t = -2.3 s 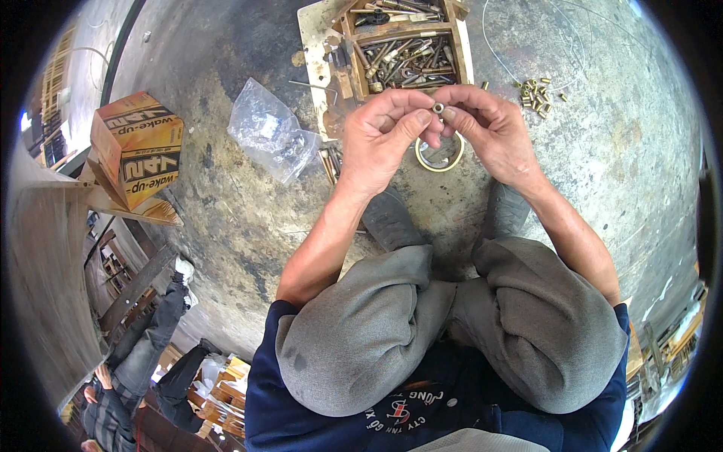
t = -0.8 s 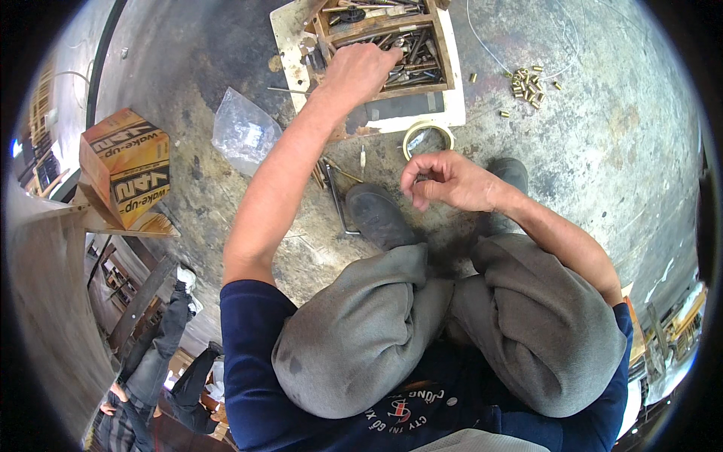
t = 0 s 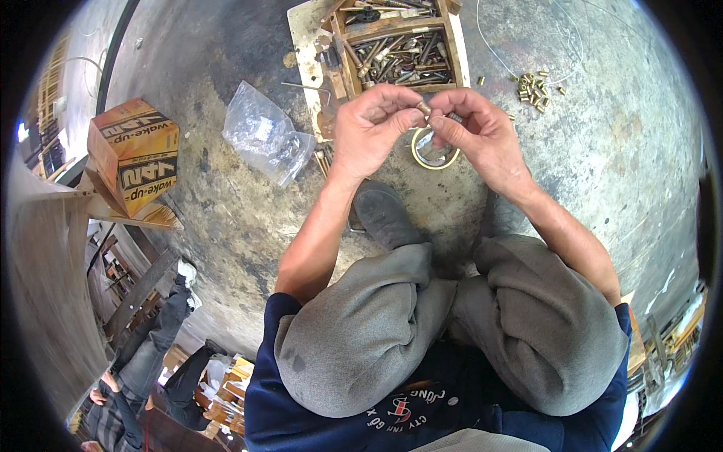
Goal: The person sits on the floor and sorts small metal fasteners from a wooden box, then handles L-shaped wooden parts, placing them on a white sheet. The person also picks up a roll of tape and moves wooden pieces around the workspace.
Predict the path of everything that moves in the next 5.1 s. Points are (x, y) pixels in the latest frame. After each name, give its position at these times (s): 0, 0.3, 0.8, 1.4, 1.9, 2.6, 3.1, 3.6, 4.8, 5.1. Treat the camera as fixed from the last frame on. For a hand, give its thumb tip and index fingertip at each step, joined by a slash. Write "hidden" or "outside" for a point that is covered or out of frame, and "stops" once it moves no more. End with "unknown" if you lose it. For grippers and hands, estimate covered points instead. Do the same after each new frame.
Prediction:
small threaded metal insert: (425, 111) (433, 117) (444, 170) (511, 182) (498, 156) (467, 165) hidden hidden (474, 119) (473, 122)
long metal bolt: hidden hidden hidden hidden hidden hidden hidden (401, 47) (444, 128) (445, 129)
left hand: (418, 115)/(416, 100) (419, 124)/(421, 113) (435, 144)/(436, 132) (486, 113)/(484, 94) (473, 153)/(479, 134) (462, 164)/(467, 161) (386, 65)/(389, 49) (386, 33)/(395, 33) (447, 137)/(453, 116) (446, 137)/(453, 118)
right hand: (436, 117)/(430, 105) (438, 122)/(425, 115) (446, 176)/(444, 171) (512, 186)/(508, 179) (499, 156)/(492, 164) (473, 156)/(466, 170) (470, 161)/(462, 161) (474, 150)/(464, 149) (490, 119)/(468, 114) (482, 120)/(467, 114)

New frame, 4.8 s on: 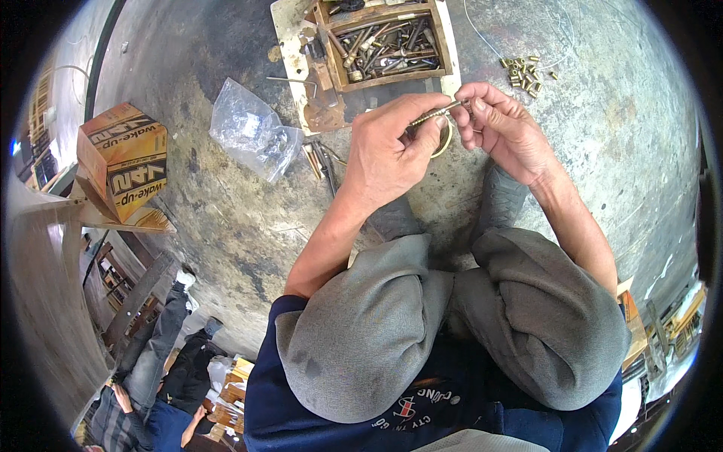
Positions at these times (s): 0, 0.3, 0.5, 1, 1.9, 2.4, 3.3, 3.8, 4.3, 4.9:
small threaded metal insert: (464, 103) (464, 106) (463, 106) (464, 109) (455, 145) (456, 153) (448, 159) (440, 162) hidden hidden
long metal bolt: (434, 113) (434, 114) (433, 114) (443, 117) (442, 149) (441, 157) (434, 161) (424, 164) (427, 166) (419, 164)
left hand: (437, 122)/(443, 100) (435, 122)/(442, 102) (436, 122)/(442, 104) (435, 116)/(444, 111) (432, 144)/(447, 147) (431, 153)/(439, 152) (428, 151)/(439, 160) (419, 154)/(433, 160) (417, 159)/(430, 164) (405, 155)/(416, 159)
right hand: (481, 103)/(458, 98) (473, 103)/(457, 98) (471, 108)/(461, 99) (463, 118)/(461, 101) (464, 149)/(456, 137) (459, 160)/(456, 149) (458, 159)/(454, 152) (458, 168)/(454, 157) (457, 172)/(454, 162) (435, 178)/(449, 161)

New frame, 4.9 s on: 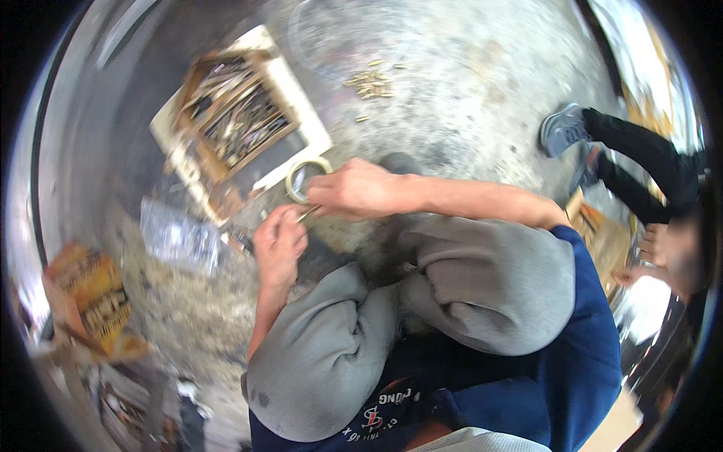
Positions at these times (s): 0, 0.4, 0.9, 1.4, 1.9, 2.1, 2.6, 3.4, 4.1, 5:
small threaded metal insert: hidden hidden hidden hidden hidden hidden (379, 140) (359, 146) (369, 148) hidden
long metal bolt: (305, 214) (306, 195) (337, 167) (332, 144) (351, 138) (355, 140) (364, 145) (342, 153) (337, 163) (333, 145)
left hand: (291, 212)/(303, 209) (315, 191)/(317, 186) (326, 164)/(325, 163) (313, 132)/(320, 137) (340, 128)/(340, 129) (342, 138)/(342, 137) (358, 144)/(363, 144) (331, 142)/(343, 148) (351, 159)/(351, 153) (315, 146)/(317, 141)
right hand: (322, 218)/(326, 199) (335, 205)/(341, 188) (347, 184)/(357, 168) (359, 164)/(358, 151) (375, 119)/(366, 124) (373, 127)/(364, 123) (380, 145)/(374, 131) (360, 150)/(353, 138) (364, 133)/(359, 143) (345, 149)/(344, 136)

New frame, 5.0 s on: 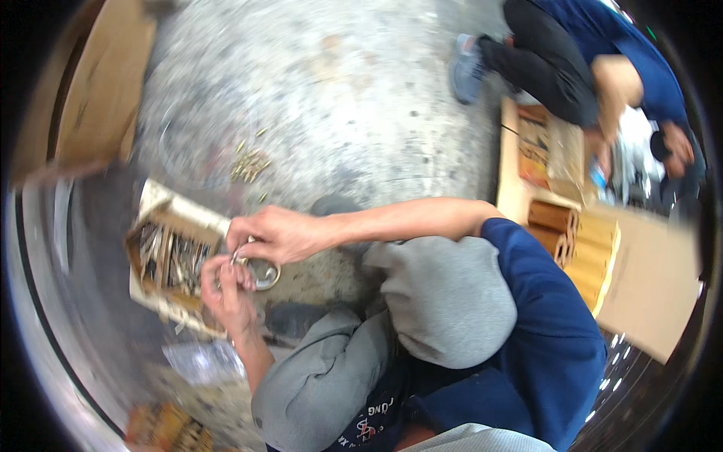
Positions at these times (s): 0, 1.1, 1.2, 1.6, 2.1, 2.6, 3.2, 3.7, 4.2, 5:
long metal bolt: (235, 257) hidden hidden hidden hidden hidden hidden outside outside outside
left hand: (226, 264)/(227, 258) outside outside outside outside unknown
right hand: (239, 259)/(236, 247) outside outside outside outside outside outside outside outside outside

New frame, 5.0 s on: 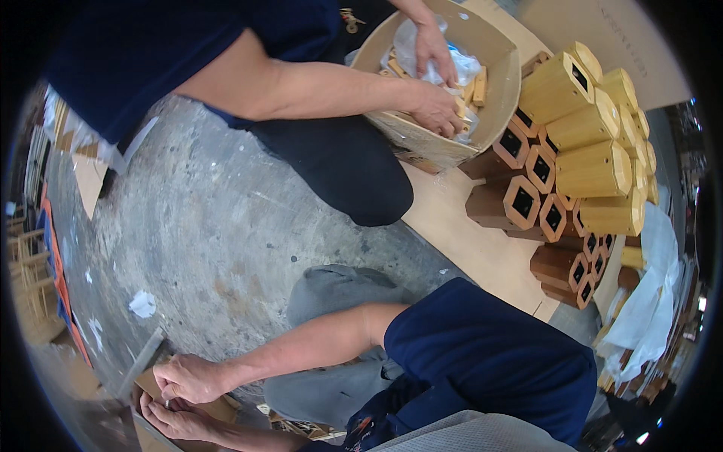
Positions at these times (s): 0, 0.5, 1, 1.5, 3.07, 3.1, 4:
long metal bolt: (167, 402) outside outside outside outside (298, 451) (315, 448)
left hand: (149, 404)/(143, 393) outside/(191, 449) outside outside outside outside (312, 444)/(310, 443)
right hand: (166, 392)/(173, 388) outside/(215, 451) outside outside (289, 450)/(292, 447) (290, 449)/(293, 445) (309, 446)/(307, 440)

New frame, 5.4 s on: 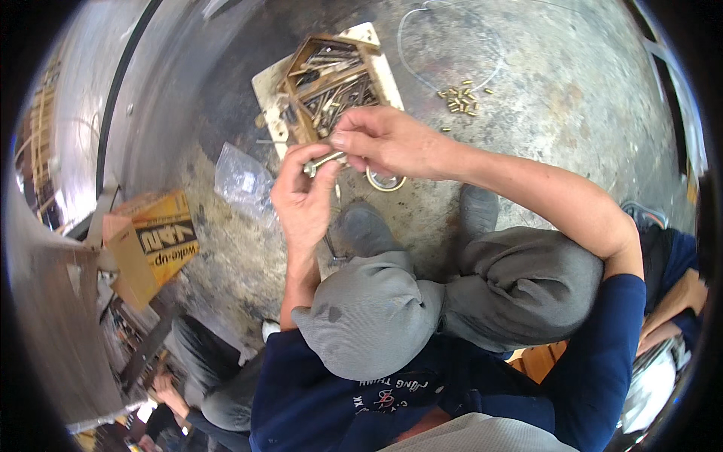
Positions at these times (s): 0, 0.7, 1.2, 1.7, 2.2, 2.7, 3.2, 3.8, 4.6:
small threaded metal insert: (339, 156) hidden hidden hidden hidden (389, 140) hidden hidden hidden
small brass threaded insert: hidden hidden hidden hidden hidden (419, 148) (397, 154) (382, 129) hidden
long metal bolt: (322, 162) (352, 157) (371, 154) (389, 154) (367, 143) (373, 139) (358, 173) (360, 200) (334, 206)
left hand: (331, 153)/(327, 145) (323, 162)/(330, 153) (363, 142)/(373, 147) (419, 162)/(420, 147) (392, 139)/(395, 131) (375, 136)/(390, 131) (369, 170)/(372, 165) (366, 201)/(363, 190) (342, 209)/(336, 206)
right hand: (339, 154)/(347, 153) (340, 186)/(336, 167) (377, 127)/(378, 135) (390, 129)/(383, 131) (383, 131)/(378, 141) (402, 124)/(397, 139) (394, 135)/(383, 147) (379, 114)/(374, 126) (442, 102)/(442, 107)

